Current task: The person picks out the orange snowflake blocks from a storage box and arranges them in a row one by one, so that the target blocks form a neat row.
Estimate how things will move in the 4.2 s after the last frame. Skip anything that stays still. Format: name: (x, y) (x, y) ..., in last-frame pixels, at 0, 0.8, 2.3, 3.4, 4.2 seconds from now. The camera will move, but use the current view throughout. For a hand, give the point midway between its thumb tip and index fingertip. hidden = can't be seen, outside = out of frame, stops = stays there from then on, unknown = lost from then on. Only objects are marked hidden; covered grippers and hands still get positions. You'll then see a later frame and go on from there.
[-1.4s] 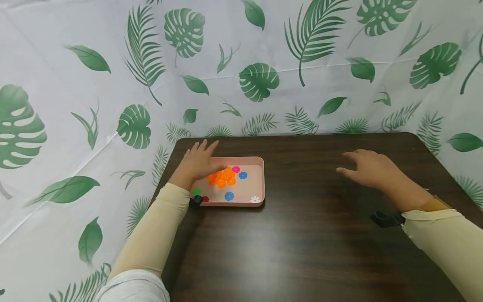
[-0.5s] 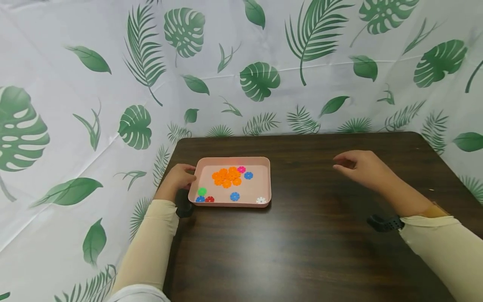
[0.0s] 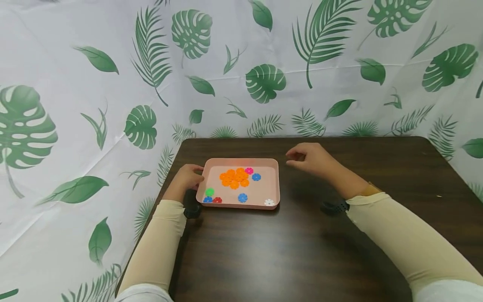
orange snowflake block: hidden hidden (236, 174) (262, 154) (322, 171)
right hand: (290, 160) (240, 172) (240, 178) (266, 156) (325, 172)

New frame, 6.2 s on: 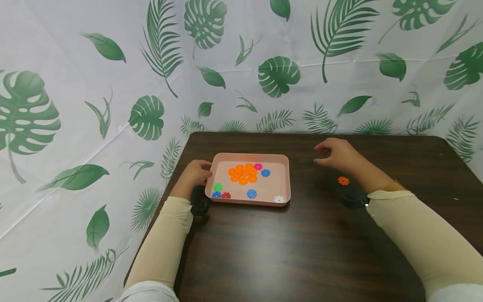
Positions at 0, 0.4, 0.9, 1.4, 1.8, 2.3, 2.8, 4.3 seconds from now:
orange snowflake block: hidden hidden hidden (249, 169) (251, 169) (250, 169) (250, 170) (287, 150)
right hand: (317, 157) (285, 155) (257, 162) (253, 172) (254, 173) (254, 174) (254, 175) (288, 154)

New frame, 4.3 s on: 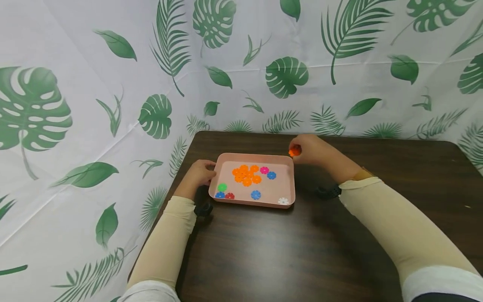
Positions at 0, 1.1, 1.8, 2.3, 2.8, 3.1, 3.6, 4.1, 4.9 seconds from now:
orange snowflake block: (294, 152) (366, 182) (362, 185) stops
right hand: (295, 156) (366, 185) (364, 187) (362, 181) (335, 166) (312, 164) (271, 172) (261, 180) (261, 181)

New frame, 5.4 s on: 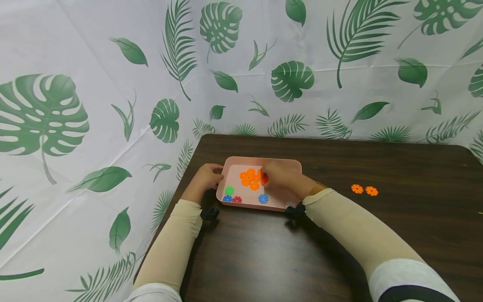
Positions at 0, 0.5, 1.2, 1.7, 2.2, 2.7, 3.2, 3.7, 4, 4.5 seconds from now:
orange snowflake block: (264, 179) (287, 167) (372, 172) (386, 189) stops
right hand: (268, 183) (292, 169) (373, 175) (389, 191) (388, 193) (386, 188) (360, 170) (313, 162) (287, 164) (260, 172)

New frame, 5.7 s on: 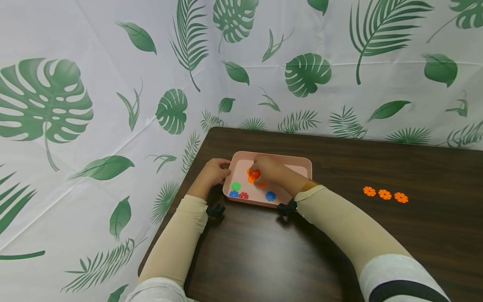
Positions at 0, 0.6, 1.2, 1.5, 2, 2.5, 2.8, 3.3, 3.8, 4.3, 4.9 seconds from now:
orange snowflake block: (255, 175) (254, 175) (255, 175) (265, 166) (322, 155) (389, 170) (415, 191) (417, 197) stops
right hand: (255, 179) (255, 179) (257, 177) (266, 172) (324, 157) (391, 172) (418, 192) (421, 199) (421, 199) (415, 184) (354, 157)

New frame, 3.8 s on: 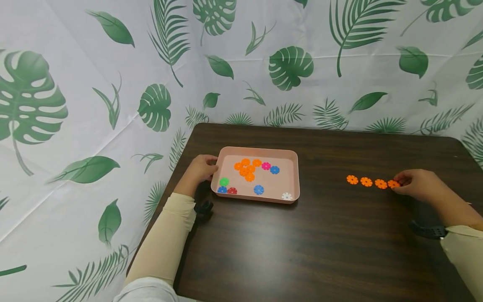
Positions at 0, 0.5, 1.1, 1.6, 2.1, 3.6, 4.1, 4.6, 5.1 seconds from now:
orange snowflake block: (244, 172) (244, 172) (244, 172) (244, 172) (244, 172) (244, 171) (249, 165) (281, 150) (339, 170)
right hand: (399, 186) (394, 171) (337, 148) (289, 149) (260, 161) (247, 176) (249, 168) (281, 152) (338, 171)

